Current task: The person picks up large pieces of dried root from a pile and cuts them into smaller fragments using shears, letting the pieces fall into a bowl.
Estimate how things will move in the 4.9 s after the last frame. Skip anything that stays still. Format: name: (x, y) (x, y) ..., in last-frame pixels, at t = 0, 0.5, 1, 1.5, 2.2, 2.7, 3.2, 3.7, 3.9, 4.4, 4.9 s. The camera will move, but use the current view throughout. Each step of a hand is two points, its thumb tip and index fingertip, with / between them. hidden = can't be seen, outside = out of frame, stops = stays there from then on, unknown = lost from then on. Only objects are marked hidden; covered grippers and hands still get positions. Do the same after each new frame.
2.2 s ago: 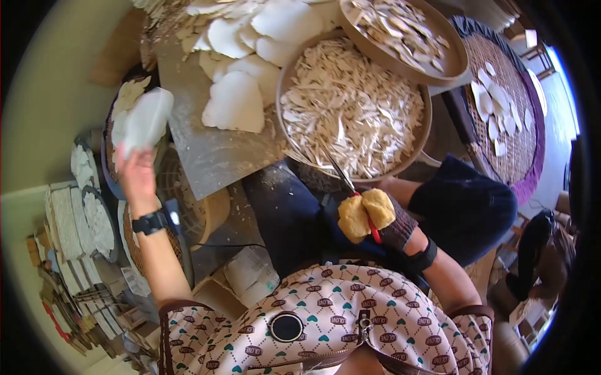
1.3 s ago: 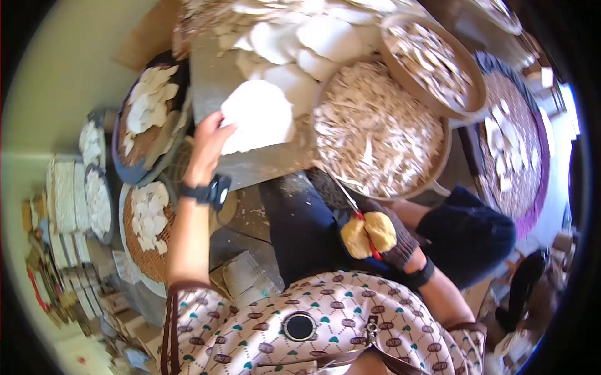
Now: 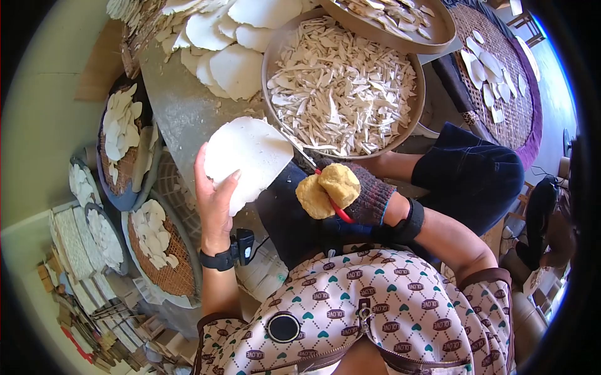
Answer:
red shears with yellow padded handles: (321, 178) (321, 175) (320, 183) (319, 180) (318, 175) (323, 177) (342, 175) (354, 173) (356, 171) (353, 173) (352, 176)
large white root slice: (246, 159) (252, 157) (258, 170) (259, 172) (246, 152) (254, 160) (270, 149) (289, 139) (294, 143) (294, 148) (285, 143)
left hand: (238, 174)/(210, 145) (243, 170)/(219, 135) (246, 183)/(229, 144) (247, 183)/(229, 137) (265, 176)/(241, 161) (267, 186)/(250, 166) (274, 176)/(261, 156) (281, 167)/(258, 144) (281, 168)/(259, 140) (278, 170)/(256, 134) (265, 161)/(253, 122)
right hand: (319, 209)/(312, 192) (320, 207)/(313, 188) (315, 207)/(313, 196) (316, 197)/(311, 194) (313, 209)/(303, 188) (319, 204)/(310, 192) (335, 205)/(327, 188) (346, 205)/(344, 186) (349, 205)/(347, 182) (346, 203)/(342, 186) (348, 203)/(341, 189)

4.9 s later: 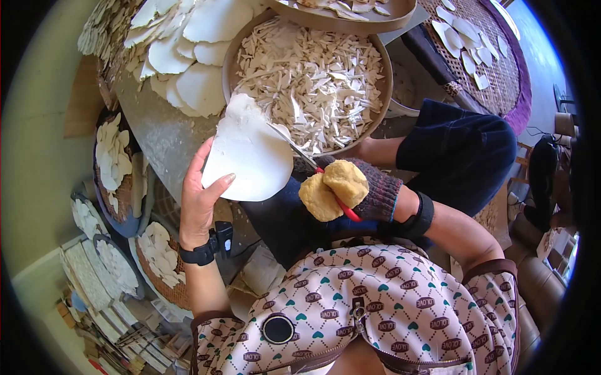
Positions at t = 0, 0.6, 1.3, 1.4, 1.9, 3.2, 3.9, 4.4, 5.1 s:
red shears with yellow padded handles: (323, 174) (326, 181) (311, 180) (320, 176) (329, 173) (326, 170) (317, 170) (334, 165) (322, 166)
large white root slice: (248, 155) (213, 148) (210, 141) (215, 139) (235, 138) (268, 153) (252, 155) (227, 159) (261, 148)
left hand: (232, 175)/(217, 139) (189, 168)/(184, 161) (193, 178)/(186, 161) (165, 185)/(160, 146) (230, 158)/(200, 143) (262, 171)/(228, 138) (248, 170)/(216, 135) (202, 177)/(204, 165) (251, 174)/(220, 154)
right hand: (322, 203)/(315, 190) (327, 207)/(317, 191) (314, 213)/(300, 199) (322, 204)/(313, 186) (324, 182)/(310, 188) (321, 200)/(308, 187) (312, 191)/(303, 186) (334, 175)/(317, 172) (316, 200)/(305, 177)

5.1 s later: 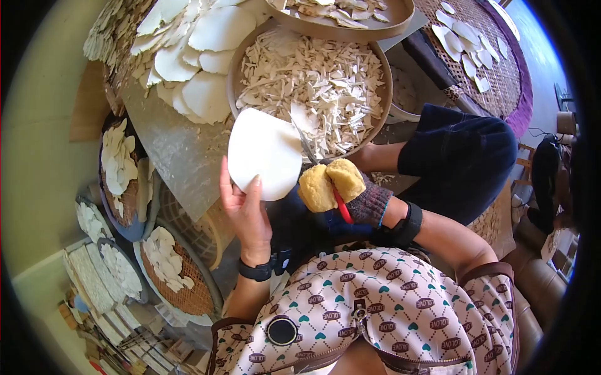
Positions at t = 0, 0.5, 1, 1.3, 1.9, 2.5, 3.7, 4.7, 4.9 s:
red shears with yellow padded handles: (324, 172) (333, 186) (341, 177) (349, 196) (342, 213) (338, 214) (339, 219) (335, 212) (331, 213)
brown-edged root offcut: (303, 117) (303, 117) (303, 117) (303, 117) (310, 147) hidden hidden hidden hidden
left hand: (256, 179)/(226, 160) (239, 169)/(225, 144) unknown
right hand: (318, 204)/(308, 183) (330, 213)/(328, 196) (343, 196)/(334, 179) (349, 214)/(338, 202) (344, 220)/(328, 203) (337, 222)/(327, 211) (340, 221)/(329, 209) (338, 219)/(325, 208) (333, 219)/(320, 207)

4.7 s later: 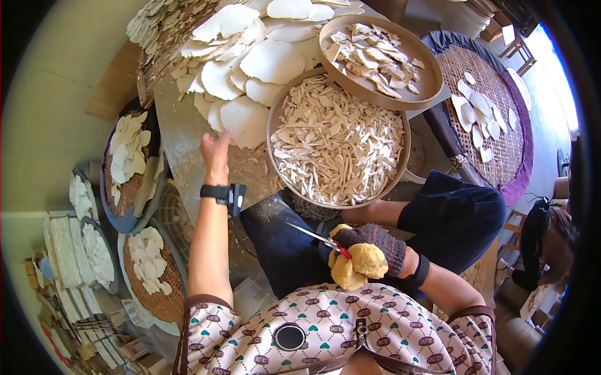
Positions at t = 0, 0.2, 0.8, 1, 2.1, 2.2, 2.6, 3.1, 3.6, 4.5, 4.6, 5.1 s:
red shears with yellow padded handles: (344, 252) (339, 252) (301, 229) (296, 221) (317, 230) (323, 232) (337, 225) (326, 230) (321, 230) (330, 226) (332, 225) (340, 233)
rounded white root slice: (245, 121) (245, 120) (212, 158) (204, 162) (266, 223) (272, 228) (303, 244) (282, 229) (277, 222) (283, 201) (290, 209) (309, 253)
small jagged white root slice: hidden hidden (196, 149) (224, 162) (223, 167) stops
left hand: (225, 129)/(211, 132) (233, 120)/(218, 123) (227, 174)/(202, 158) (220, 178)/(202, 166) (267, 229)/(234, 211) (270, 232)/(241, 212) (278, 244)/(243, 218) (267, 235)/(229, 219) (262, 228)/(239, 201) (273, 203)/(247, 179) (278, 207)/(253, 180) (292, 237)/(270, 195)
right hand: (345, 259)/(336, 248) (341, 258)/(331, 246) (297, 236)/(293, 233) (296, 232)/(288, 226) (312, 247)/(309, 239) (313, 256)/(310, 243) (329, 240)/(319, 235) (324, 258)/(314, 246) (313, 254)/(312, 244) (319, 252)/(319, 238) (322, 251)/(321, 236) (330, 248)/(326, 245)

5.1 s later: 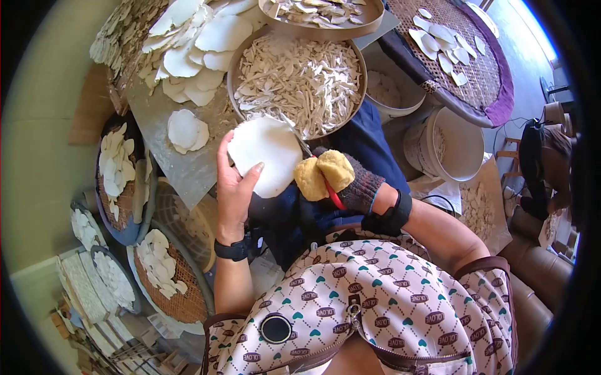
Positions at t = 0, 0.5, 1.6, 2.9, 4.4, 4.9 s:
red shears with yellow padded handles: (316, 161) (321, 171) (306, 162) (308, 151) (301, 159) (304, 149)
rounded white root slice: (266, 156) (259, 142) (216, 152) (262, 163) (268, 179) (259, 161)
left hand: (261, 164)/(234, 132) (254, 179)/(228, 155) (234, 157)/(223, 139) (242, 142)/(223, 120) (240, 158)/(237, 139) (206, 186)/(210, 176)
right hand: (309, 178)/(305, 177) (316, 197)/(311, 189) (308, 190)/(302, 169) (306, 171)/(301, 166) (299, 169)/(297, 174) (307, 146)/(297, 153)

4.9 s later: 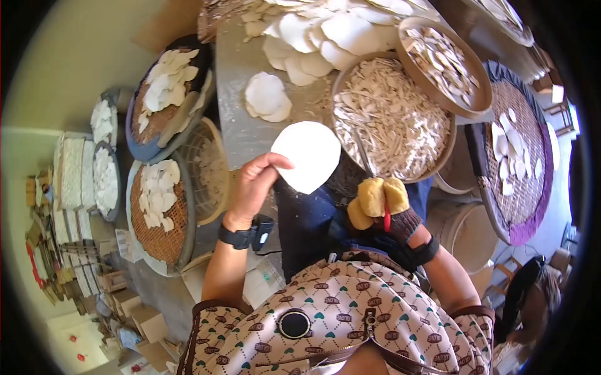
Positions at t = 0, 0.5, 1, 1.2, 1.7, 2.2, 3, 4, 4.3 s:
red shears with yellow padded handles: (377, 187) (374, 187) (363, 189) (357, 191) (364, 173) stops
rounded white root slice: (306, 156) (157, 91) (163, 87) stops
small oval white root slice: (265, 94) (265, 94) (266, 88) (268, 83) (300, 115) (323, 139) (328, 147) stops
left hand: (278, 170)/(290, 166) (174, 111)/(171, 105) (277, 103)/(247, 85) (274, 101)/(245, 74) (281, 121)/(283, 106) (313, 143)/(297, 124) (326, 148)/(310, 119) stops
right hand: (381, 187)/(370, 188) (372, 189)/(364, 191) (358, 200)/(351, 198) (351, 208)/(347, 201) (364, 176)/(350, 184) (354, 192)/(348, 188) (352, 196)/(351, 184) (345, 198)/(346, 182) (347, 200)/(346, 184)

